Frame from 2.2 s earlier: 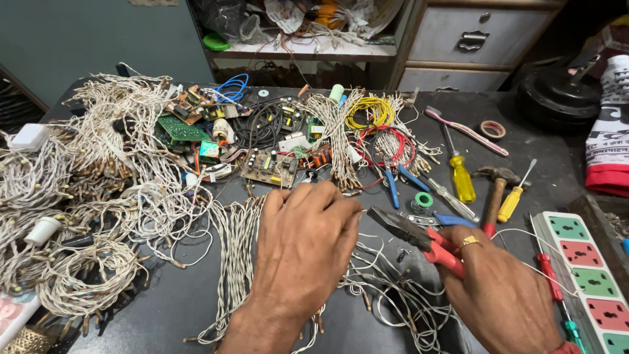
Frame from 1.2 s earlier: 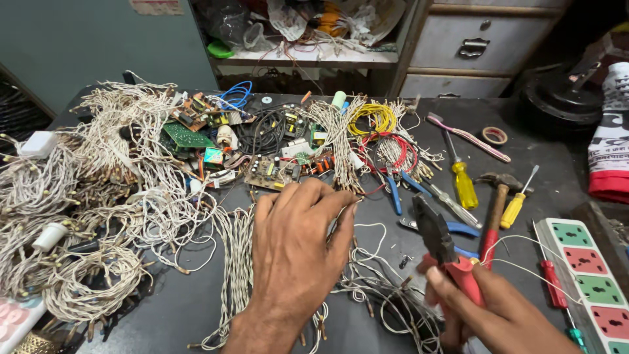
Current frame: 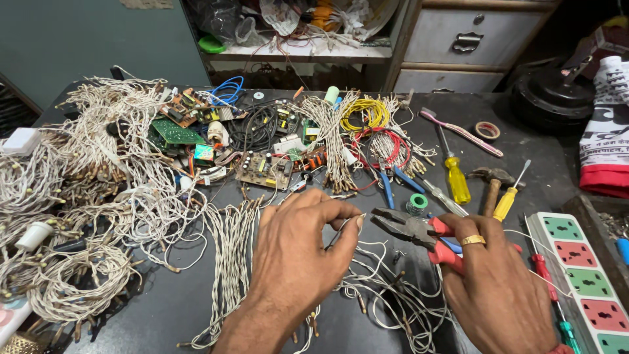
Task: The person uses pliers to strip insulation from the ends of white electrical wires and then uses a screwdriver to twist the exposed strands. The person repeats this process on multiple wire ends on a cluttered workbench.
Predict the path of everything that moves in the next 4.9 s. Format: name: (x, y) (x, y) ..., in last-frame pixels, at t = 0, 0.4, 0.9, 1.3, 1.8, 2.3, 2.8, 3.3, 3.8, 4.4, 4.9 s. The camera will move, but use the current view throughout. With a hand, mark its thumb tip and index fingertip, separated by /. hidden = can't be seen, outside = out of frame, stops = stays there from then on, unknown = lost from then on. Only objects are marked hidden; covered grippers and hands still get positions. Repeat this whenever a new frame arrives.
red-handled combination pliers: (430, 236) (426, 236) (425, 239) (420, 257) (422, 273) (444, 241) (432, 233) (430, 234) (428, 237) (427, 263) (431, 280)
twisted white wire: (360, 217) (358, 217) (356, 215) (349, 217) (373, 211) (354, 207) (356, 212) (360, 218) (361, 218) (358, 222) (376, 213)
left hand: (355, 226)/(353, 219) (353, 225)/(352, 217) (352, 225)/(352, 215) (345, 225)/(344, 214) (367, 222)/(366, 206) (350, 215)/(348, 207) (353, 220)/(350, 215) (353, 226)/(355, 219) (355, 228)/(355, 219) (350, 231)/(351, 221) (368, 222)/(371, 205)
right hand: (450, 269)/(451, 219) (448, 270)/(448, 225) (440, 265)/(445, 233) (427, 280)/(440, 255) (425, 275)/(409, 306) (444, 260)/(453, 240) (454, 267)/(454, 215) (445, 263)/(449, 220) (441, 264)/(444, 230) (426, 281)/(439, 264) (436, 289)/(445, 329)

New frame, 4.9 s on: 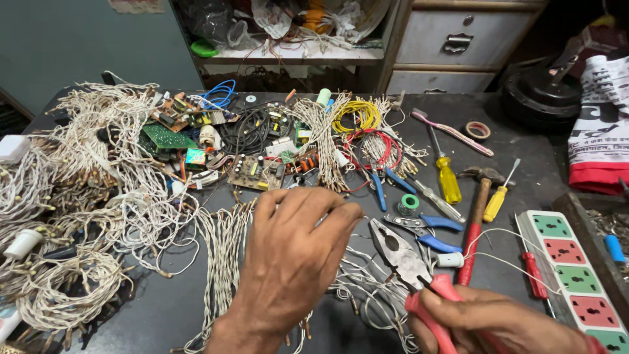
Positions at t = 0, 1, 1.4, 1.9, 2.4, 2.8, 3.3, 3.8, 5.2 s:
red-handled combination pliers: (421, 283) (431, 238) (422, 235) (421, 235) (423, 258) (416, 283) (433, 258) (428, 238) (427, 242)
twisted white wire: (362, 217) (344, 208) (345, 215) (350, 218) (349, 221) (362, 222) (342, 209) (351, 216) (352, 219)
left hand: (353, 227)/(356, 210) (340, 218)/(338, 209) (341, 224)/(338, 215) (344, 227)/(343, 219) (343, 231)/(343, 219) (353, 231)/(355, 214) (334, 218)/(334, 208) (344, 227)/(344, 214) (344, 230)/(344, 215)
right hand: (425, 293)/(434, 333) (445, 267)/(450, 229) (439, 261)/(442, 216) (435, 261)/(441, 224) (421, 277)/(435, 249) (412, 290)/(407, 318) (422, 282)/(428, 278) (447, 272)/(448, 211) (437, 266)/(445, 231)

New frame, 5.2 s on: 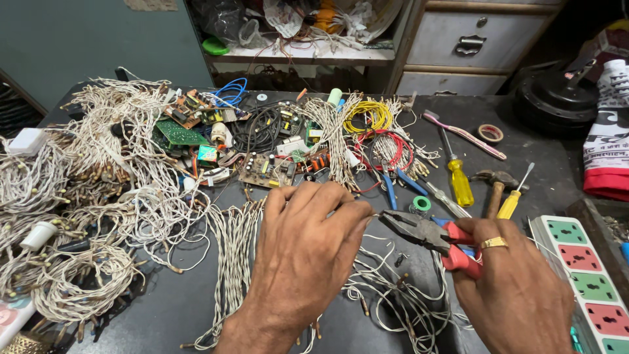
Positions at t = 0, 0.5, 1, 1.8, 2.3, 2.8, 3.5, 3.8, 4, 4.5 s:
red-handled combination pliers: (444, 242) (438, 255) (439, 280) (442, 243) (440, 244) (437, 262) (427, 283) (421, 281) (424, 280) (417, 285)
right hand: (455, 266)/(464, 231) (444, 281)/(452, 250) (437, 288)/(435, 319) (467, 278)/(465, 229) (453, 271)/(461, 235) (441, 287)/(454, 263) (419, 340)/(434, 307) (423, 324)/(423, 288) (427, 302)/(431, 314) (457, 324)/(430, 330)

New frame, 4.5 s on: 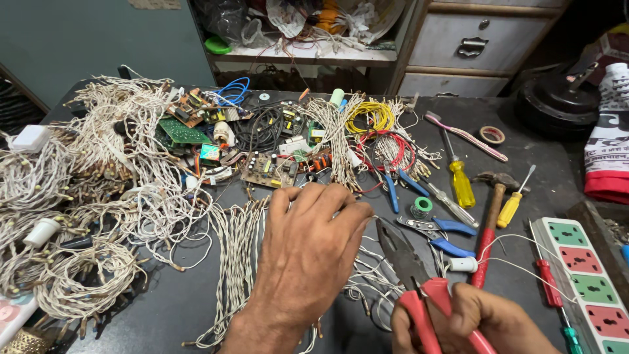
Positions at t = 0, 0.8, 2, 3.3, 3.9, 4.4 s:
red-handled combination pliers: (419, 283) (446, 273) (406, 249) stops
twisted white wire: (374, 216) (371, 214) (376, 217) (385, 250) stops
left hand: (366, 225)/(366, 211) (362, 223)/(364, 212) (371, 230)/(361, 221) (379, 237)/(372, 228) stops
right hand: (458, 322)/(431, 328) (475, 316)/(422, 310) (412, 276)/(390, 282) (406, 286)/(396, 297) (411, 277)/(411, 299) (408, 280)/(412, 299)

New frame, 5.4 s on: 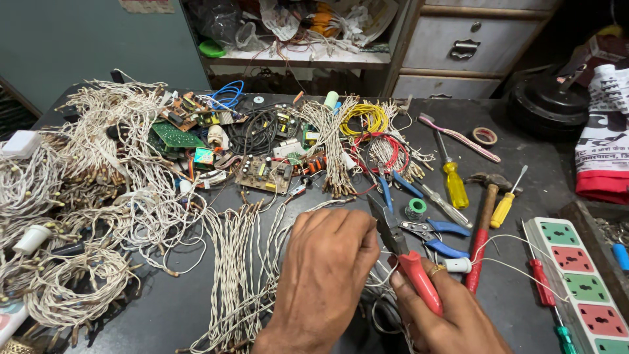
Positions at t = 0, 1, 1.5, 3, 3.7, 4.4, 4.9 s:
red-handled combination pliers: (403, 255) (448, 226) (508, 171) (411, 286) (421, 277) (462, 231) (423, 250)
twisted white wire: (380, 250) (366, 213) (364, 211) (350, 218) (354, 213) (375, 223) (363, 218)
left hand: (374, 238)/(366, 234) (359, 223)/(354, 215) (357, 220)/(354, 208) (346, 222)/(342, 212) (349, 217)/(338, 215) (369, 225)/(359, 220) (357, 216)/(344, 214)
right hand: (401, 284)/(406, 258) (447, 251)/(438, 257) (499, 191)/(538, 185) (411, 317)/(392, 296) (417, 330)/(392, 296) (393, 285)/(425, 243) (383, 291)/(392, 267)

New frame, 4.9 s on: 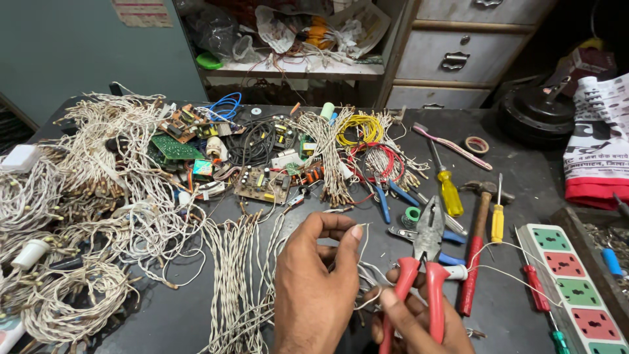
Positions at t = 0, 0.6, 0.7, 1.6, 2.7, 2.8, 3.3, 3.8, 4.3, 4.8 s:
red-handled combination pliers: (424, 259) (450, 244) (443, 248) (402, 302) (397, 288) (398, 288) (396, 290) (396, 293) stops
twisted white wire: (365, 228) (380, 234) (371, 230) (362, 227) (361, 230) (362, 230) (360, 235) (362, 277) (364, 279) (365, 281)
left hand: (360, 228)/(347, 225) (373, 233)/(362, 229) (364, 233)/(353, 227) (348, 237)/(350, 225) (354, 242)/(350, 198) (354, 242)/(350, 198) (337, 253)/(358, 205) (332, 268)/(361, 206) (333, 269)/(363, 208) (340, 268)/(367, 212)
right hand: (386, 300)/(393, 275) (410, 293)/(420, 262) (401, 301)/(410, 270) (425, 342)/(389, 330) (403, 338)/(379, 320) (409, 339)/(382, 315) (402, 341)/(385, 311) (401, 345)/(395, 312) (405, 344)/(410, 310) (409, 339)/(407, 313)

